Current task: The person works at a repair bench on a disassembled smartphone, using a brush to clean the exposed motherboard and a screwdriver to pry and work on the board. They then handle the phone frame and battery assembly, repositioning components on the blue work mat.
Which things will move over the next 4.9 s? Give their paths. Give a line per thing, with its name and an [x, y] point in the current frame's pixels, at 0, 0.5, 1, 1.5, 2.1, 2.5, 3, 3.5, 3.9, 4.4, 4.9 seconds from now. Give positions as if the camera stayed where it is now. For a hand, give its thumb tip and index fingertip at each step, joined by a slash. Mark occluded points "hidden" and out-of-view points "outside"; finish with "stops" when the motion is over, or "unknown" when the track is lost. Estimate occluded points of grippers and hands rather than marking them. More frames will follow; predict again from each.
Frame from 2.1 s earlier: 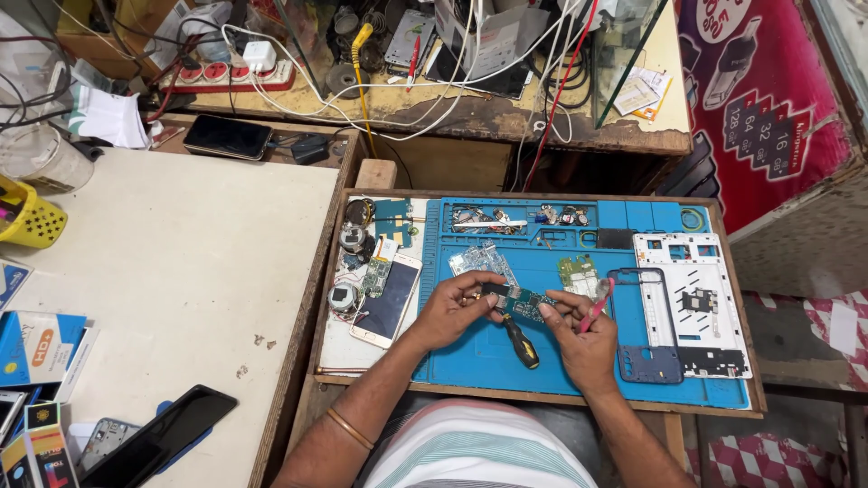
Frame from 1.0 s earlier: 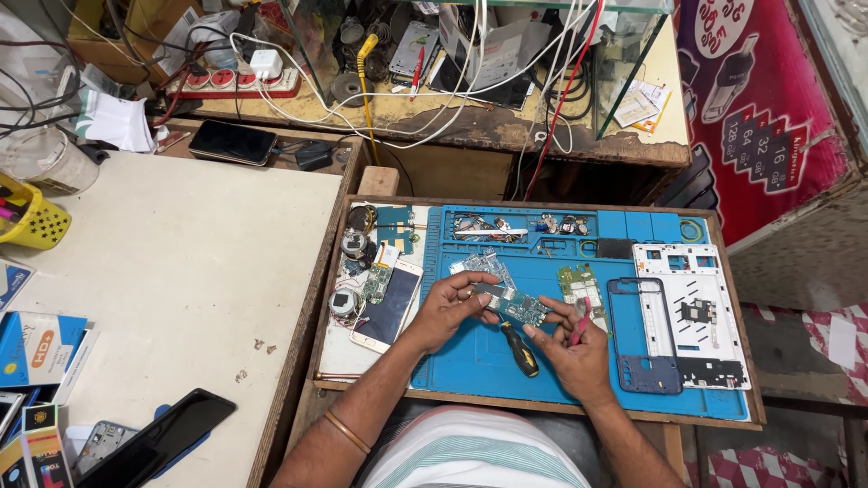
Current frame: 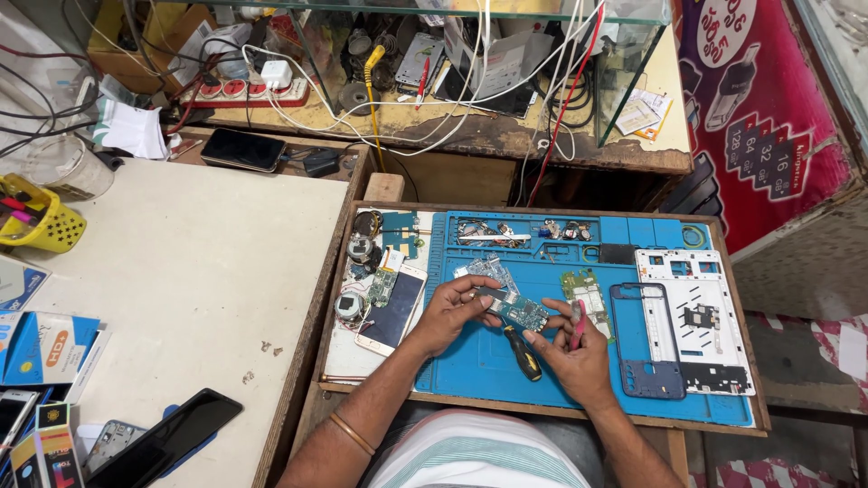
left hand: [489, 298]/[500, 286] [491, 304]/[502, 291] [498, 317]/[504, 292] [498, 317]/[502, 290] [490, 301]/[499, 290] [489, 299]/[501, 294] [490, 299]/[500, 292] [489, 302]/[496, 283] [490, 307]/[496, 281] [488, 303]/[497, 283] [486, 299]/[497, 282]

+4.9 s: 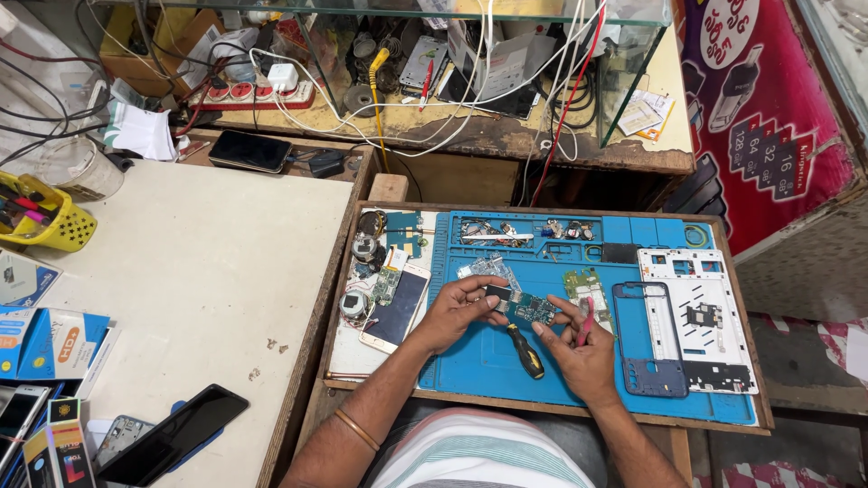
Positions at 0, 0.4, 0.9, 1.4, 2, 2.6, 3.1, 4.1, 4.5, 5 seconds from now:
teal phone motherboard: [522, 305] [524, 303] [528, 304] [513, 286] [487, 262] [511, 286] [509, 279] [505, 268] [514, 278] [508, 274]
pink toothbrush: [586, 324] [588, 324] [592, 323] [584, 309] [534, 293] [525, 297] [514, 299] stops
left hand: [496, 300]/[505, 283] [497, 303]/[508, 281] [501, 307]/[512, 283] [487, 290]/[495, 269] [467, 273]/[468, 252] [483, 289]/[490, 269] [482, 285]/[488, 265] [476, 280]/[483, 255] [486, 292]/[493, 263] [479, 283]/[486, 261]
right hand: [539, 332]/[550, 300] [541, 331]/[553, 299] [543, 330]/[556, 297] [565, 321]/[563, 288] [543, 316]/[544, 293] [537, 323]/[535, 300] [530, 326]/[526, 305] stops

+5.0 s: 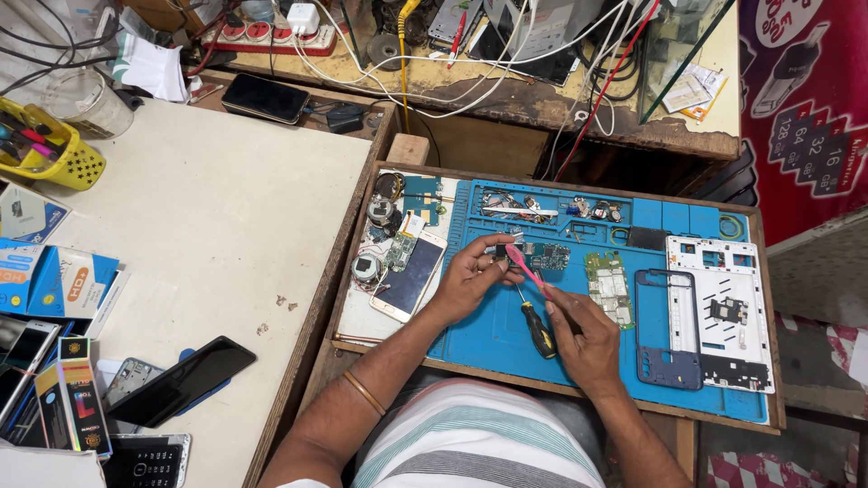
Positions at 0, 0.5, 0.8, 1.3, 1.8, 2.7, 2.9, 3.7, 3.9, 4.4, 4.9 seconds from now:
teal phone motherboard: [534, 255] [534, 252] [530, 256] [517, 242] [541, 286] stops
pink toothbrush: [534, 278] [541, 276] [561, 269] [558, 269] [593, 282] stops
left hand: [504, 262]/[513, 240] [502, 257]/[509, 237] [502, 259]/[510, 240] [491, 246]/[498, 228] [519, 282]/[532, 265] [524, 305]/[529, 270] [523, 303]/[526, 271] [526, 303]/[527, 269] [526, 303]/[528, 270] [526, 304]/[528, 271] [522, 297]/[524, 265]
right hand: [549, 307]/[546, 287] [555, 307]/[554, 285] [568, 299]/[571, 276] [565, 299]/[572, 275] [569, 301]/[568, 283] [564, 302]/[564, 288] stops

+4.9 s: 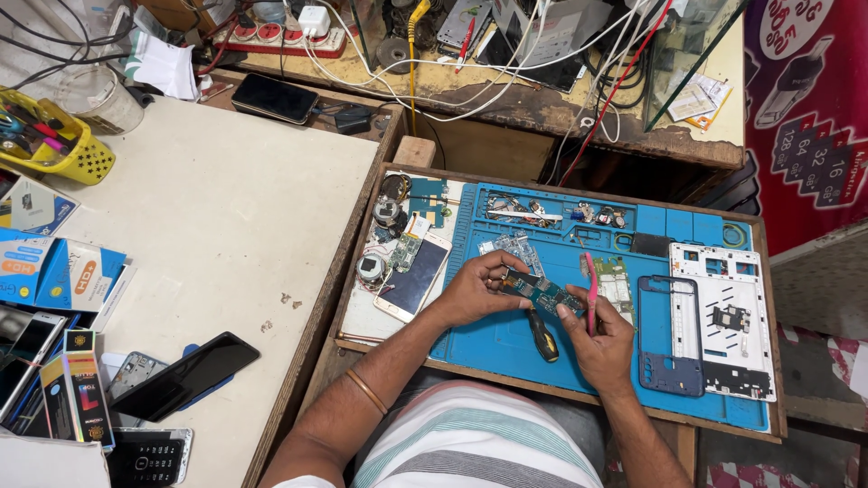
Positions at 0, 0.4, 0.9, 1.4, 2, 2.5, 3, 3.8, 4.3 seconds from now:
teal phone motherboard: [540, 291] [537, 283] [544, 284] [547, 295] [551, 297] [552, 296] [550, 313] [551, 317] [548, 309]
pink toothbrush: [593, 293] [599, 293] [599, 294] [583, 296] [585, 298] [586, 298] [576, 303] [579, 301] [584, 297]
left hand: [524, 306]/[526, 274] [524, 299]/[523, 267] [523, 285]/[529, 266] [526, 287]/[535, 272] [526, 289]/[531, 266] [525, 284]/[531, 269] [529, 302]/[540, 288] [530, 309]/[545, 282] [530, 309]/[542, 284]
right hand: [561, 311]/[567, 291] [559, 316]/[575, 284] [563, 313]/[579, 284] [551, 320]/[565, 286] [554, 319]/[567, 287] [554, 319]/[568, 286] [555, 320]/[558, 300] stops

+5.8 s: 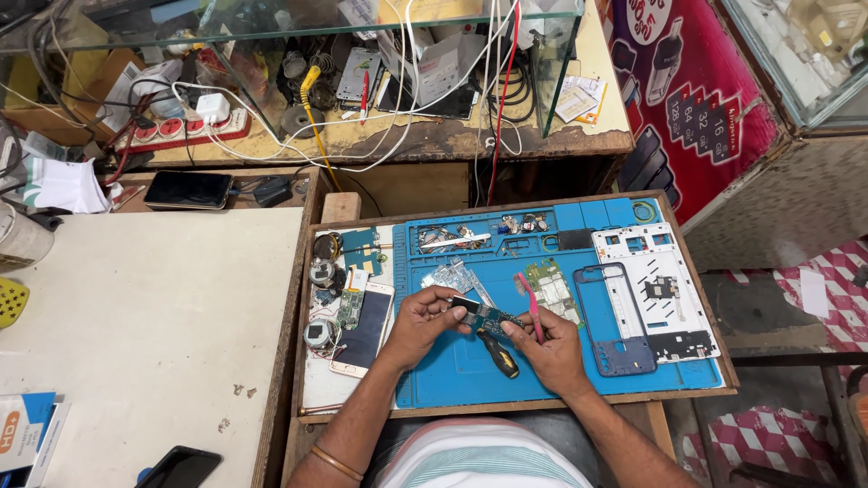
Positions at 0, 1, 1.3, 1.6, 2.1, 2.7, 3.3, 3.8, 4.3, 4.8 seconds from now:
teal phone motherboard: [486, 317] [483, 306] [488, 305] [490, 303] [491, 308] [483, 303] [452, 273] [448, 270] [491, 311] [490, 311]
pink toothbrush: [533, 308] [543, 301] [554, 296] [559, 300] [543, 308] [541, 308] [491, 300] [486, 302] [547, 306] [546, 308]
left hand: [460, 310]/[463, 298] [454, 302]/[458, 287] [459, 311]/[459, 283] [462, 320]/[459, 280] [460, 313]/[462, 280] [453, 304]/[456, 280] [425, 286]/[420, 262] [424, 285]/[422, 263] [462, 321]/[466, 293] [467, 326]/[471, 297]
right hand: [507, 330]/[511, 331] [511, 327]/[514, 315] [516, 322]/[521, 297] [519, 320]/[526, 294] [509, 331]/[514, 300] [506, 333]/[517, 295] [511, 322]/[505, 302] [510, 323]/[506, 304] [518, 321]/[521, 297] [519, 319]/[522, 297]

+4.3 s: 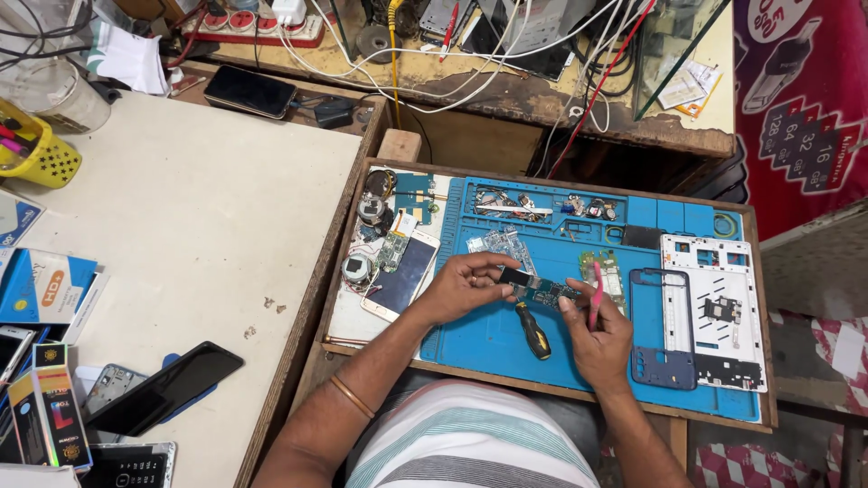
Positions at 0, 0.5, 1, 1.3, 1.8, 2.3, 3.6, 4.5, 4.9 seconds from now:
teal phone motherboard: [537, 287] [537, 287] [537, 287] [540, 288] [537, 295] [537, 296] [537, 295] [502, 240] [508, 247]
pink toothbrush: [597, 297] [595, 298] [595, 297] [583, 299] [574, 305] [572, 305] [572, 304] [546, 273] [549, 271]
left hand: [506, 290]/[516, 264] [510, 296]/[521, 269] [510, 292]/[520, 266] [509, 290]/[520, 267] [509, 294]/[523, 270] [510, 298]/[522, 271] [511, 303]/[522, 273] [482, 249]/[481, 227] [487, 259]/[489, 238]
right hand: [562, 304]/[571, 281] [565, 302]/[572, 282] [564, 302]/[571, 282] [550, 310]/[567, 278] [540, 318]/[558, 278] [539, 318]/[557, 279] [539, 317]/[558, 278] [564, 302]/[564, 278] [562, 304]/[565, 281]

